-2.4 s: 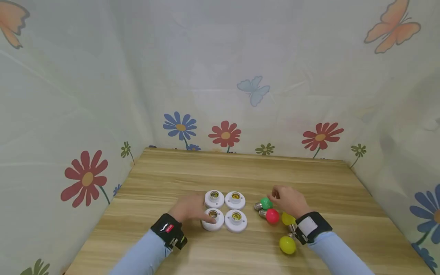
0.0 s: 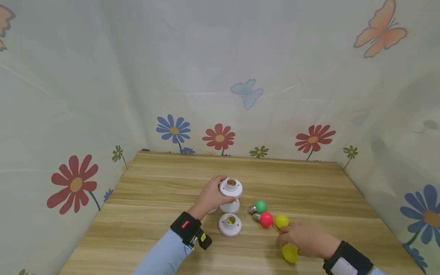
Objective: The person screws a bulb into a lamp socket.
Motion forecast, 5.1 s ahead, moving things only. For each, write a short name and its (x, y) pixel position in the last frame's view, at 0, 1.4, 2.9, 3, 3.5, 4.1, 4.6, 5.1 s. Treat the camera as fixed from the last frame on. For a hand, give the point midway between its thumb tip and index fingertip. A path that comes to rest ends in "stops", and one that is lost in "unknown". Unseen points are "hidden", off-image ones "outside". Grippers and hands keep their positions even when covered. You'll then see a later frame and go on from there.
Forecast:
white lamp socket: (231, 187) (238, 192) stops
yellow light bulb: (290, 253) (243, 179) stops
left hand: (235, 185) (243, 188) stops
right hand: (290, 247) (243, 176) (241, 180) (241, 179) (240, 178) (241, 177) stops

